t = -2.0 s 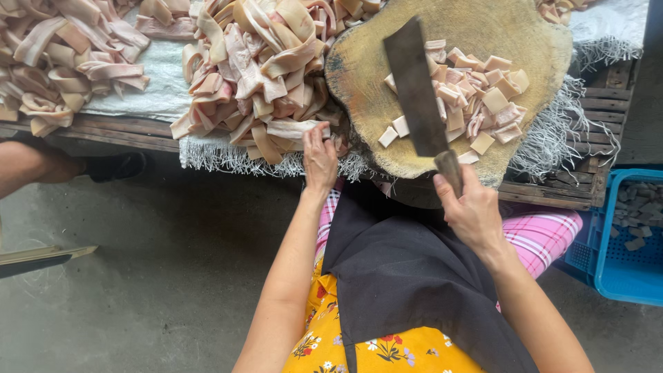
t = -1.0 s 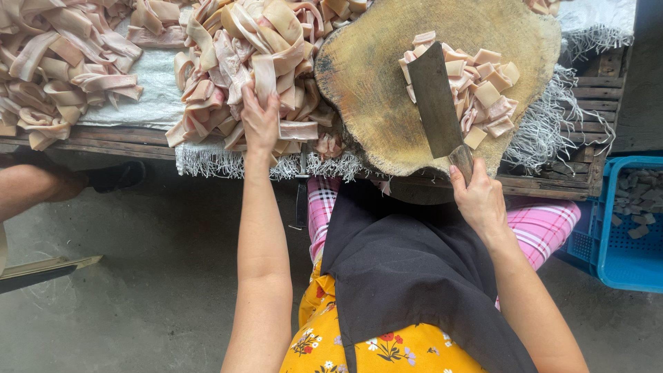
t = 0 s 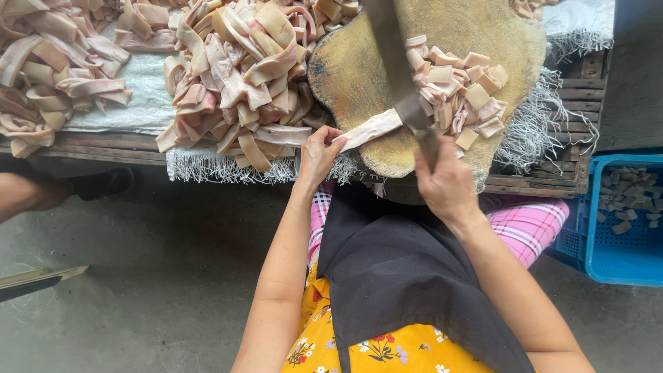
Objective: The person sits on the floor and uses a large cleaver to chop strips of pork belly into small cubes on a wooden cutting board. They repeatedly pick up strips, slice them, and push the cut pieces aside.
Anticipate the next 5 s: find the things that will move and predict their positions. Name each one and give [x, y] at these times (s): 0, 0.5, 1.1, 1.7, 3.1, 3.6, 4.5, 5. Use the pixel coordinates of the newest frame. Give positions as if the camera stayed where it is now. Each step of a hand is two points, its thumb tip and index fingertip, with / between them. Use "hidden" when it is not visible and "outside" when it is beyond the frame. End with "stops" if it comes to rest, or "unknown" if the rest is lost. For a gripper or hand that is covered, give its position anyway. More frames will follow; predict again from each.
large cleaver: [399, 73] [426, 72] [403, 73] [403, 80] [418, 118] stops
left hand: [345, 137]/[341, 135] [351, 138]/[347, 136] [362, 138]/[358, 136] [365, 137]/[363, 135] [281, 135]/[267, 136] [276, 137]/[263, 139] [264, 143]/[267, 143] [332, 147]/[331, 123]
right hand: [418, 154]/[432, 141] [429, 150]/[444, 142] [418, 159]/[434, 146] [418, 165]/[433, 153] [434, 176]/[450, 171] stops

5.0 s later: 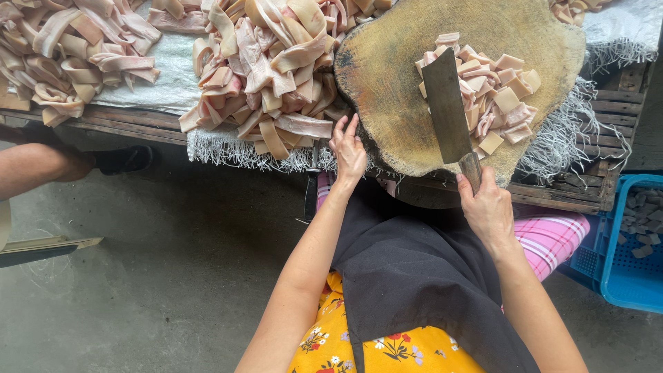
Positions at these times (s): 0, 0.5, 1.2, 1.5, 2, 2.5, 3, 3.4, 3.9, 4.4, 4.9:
large cleaver: [450, 114] [451, 114] [449, 113] [448, 115] [451, 112] [453, 115] [408, 123] [461, 93] [430, 100] [463, 88] [463, 86]
narrow pale pink pork strip: hidden hidden hidden hidden [299, 129] [390, 123] [393, 142] [405, 137] [402, 138] [409, 126] [409, 126]
left hand: [355, 140]/[356, 116] [324, 134]/[326, 138] [307, 111]/[306, 121] [315, 113]/[301, 130] [308, 121]/[296, 127] [368, 125]/[381, 128] [383, 134]/[390, 141] [388, 139]/[391, 134] [383, 147]/[378, 140] [402, 96]/[416, 103] [409, 110]/[424, 129]
right hand: [460, 176]/[475, 173] [461, 176]/[477, 173] [458, 176]/[476, 175] [457, 177]/[474, 174] [459, 174]/[476, 173] [464, 178]/[473, 175] [435, 187]/[439, 183] [470, 166]/[477, 161] [449, 158]/[464, 155] [480, 163]/[472, 166] [479, 155]/[468, 160]

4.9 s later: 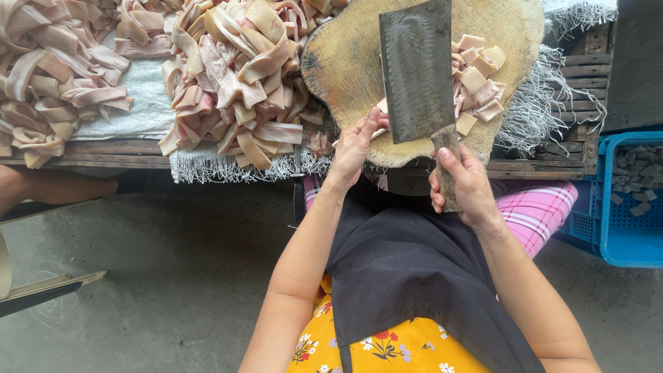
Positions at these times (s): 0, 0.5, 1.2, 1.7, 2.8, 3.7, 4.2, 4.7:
large cleaver: [420, 83] [414, 107] [416, 110] [419, 110] [386, 107] [408, 62] [390, 83] [380, 109]
narrow pale pink pork strip: [377, 128] [377, 128] [377, 128] [377, 128] [366, 133] stops
left hand: [372, 112]/[392, 128] [313, 131]/[317, 127] [373, 124]/[345, 109] [326, 129]/[324, 130] [343, 141]/[338, 137] [351, 133]/[347, 129] [355, 130]/[354, 127] [358, 127]/[354, 124]
right hand: [444, 149]/[436, 155] [432, 171]/[442, 167] [430, 173]/[440, 169] [438, 173]/[446, 167] [413, 162]/[430, 152] [432, 139]/[445, 128] [417, 146]/[431, 139] [411, 164]/[426, 156]

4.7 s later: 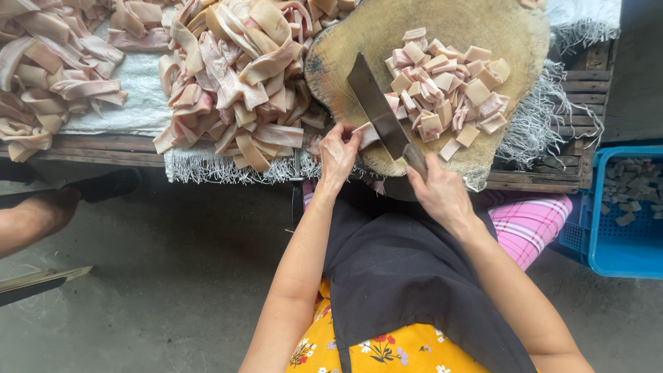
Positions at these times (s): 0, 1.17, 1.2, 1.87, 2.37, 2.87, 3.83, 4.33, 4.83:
large cleaver: [381, 114] [482, 73] [494, 74] [507, 28] outside outside outside outside [612, 4]
heap of pork cubes: [448, 88] [448, 88] [448, 88] outside outside hidden hidden hidden hidden
left hand: [358, 132]/[354, 129] [394, 143]/[372, 112] [402, 147]/[375, 109] [453, 62]/[461, 27] outside outside outside unknown
right hand: [410, 170]/[425, 162] [476, 150]/[482, 150] [485, 150]/[495, 150] [482, 99]/[499, 96] outside [565, 45]/[581, 40] [558, 66]/[568, 74] [562, 53]/[574, 61] [586, 69]/[590, 80]

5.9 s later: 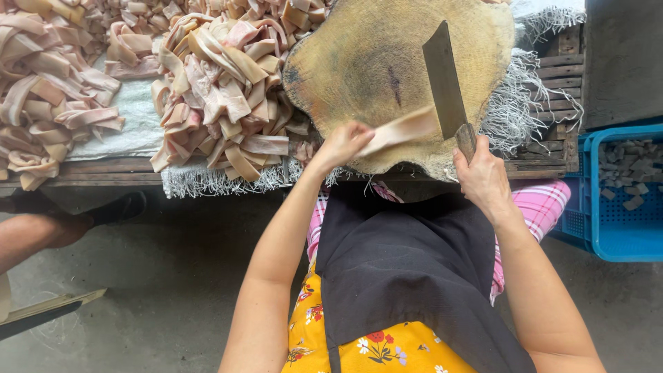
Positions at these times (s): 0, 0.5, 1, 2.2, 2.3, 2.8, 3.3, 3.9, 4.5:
large cleaver: [448, 88] [441, 67] [427, 71] [436, 59] [392, 71] [414, 66] [355, 126] [352, 125] [351, 130]
cream pork skin strip: [398, 131] [383, 135] [378, 137] [380, 134] [378, 135] [373, 136] [359, 142] [343, 150] [343, 150]
left hand: [375, 129]/[373, 131] [356, 144]/[350, 142] [354, 144]/[349, 142] [367, 138]/[360, 135] [367, 138]/[360, 136] [366, 138]/[362, 130] [346, 140]/[351, 128] [329, 111]/[328, 105] [376, 116]/[375, 114]
right hand: [456, 150]/[474, 145] [447, 154]/[462, 143] [444, 149]/[457, 140] [430, 149]/[446, 142] [413, 159]/[429, 150] [420, 153]/[437, 144] [389, 181]/[399, 165] [386, 174]/[391, 155] [385, 177]/[392, 155]

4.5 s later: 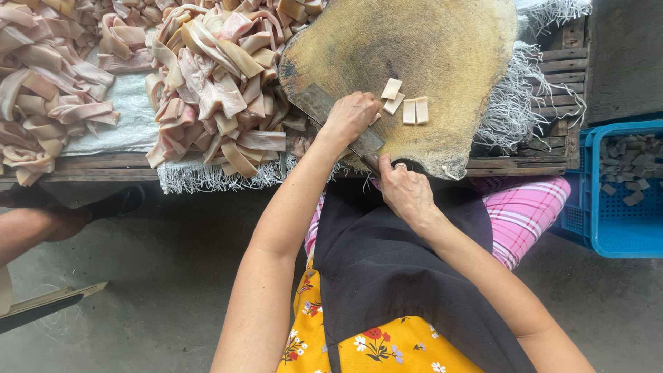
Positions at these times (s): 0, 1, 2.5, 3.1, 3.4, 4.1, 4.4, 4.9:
large cleaver: [347, 128] [355, 132] [409, 90] [381, 106] [400, 60] [393, 63] [360, 105] [368, 66]
cream pork skin strip: [339, 149] [339, 149] [356, 135] [365, 129] [367, 125] [361, 122] [356, 124] [356, 125]
left hand: [373, 113]/[372, 112] [353, 79]/[355, 75] [354, 141]/[344, 136] [355, 132]/[350, 124] [356, 128]/[352, 126] [346, 128]/[344, 125] [345, 126]/[342, 123] [340, 127]/[337, 117]
right hand: [382, 177]/[388, 154] [385, 174]/[392, 159] [421, 151]/[432, 146] [406, 158]/[422, 153] [415, 144]/[428, 138] [415, 148]/[430, 130] [389, 158]/[404, 149] [392, 156]/[406, 140]

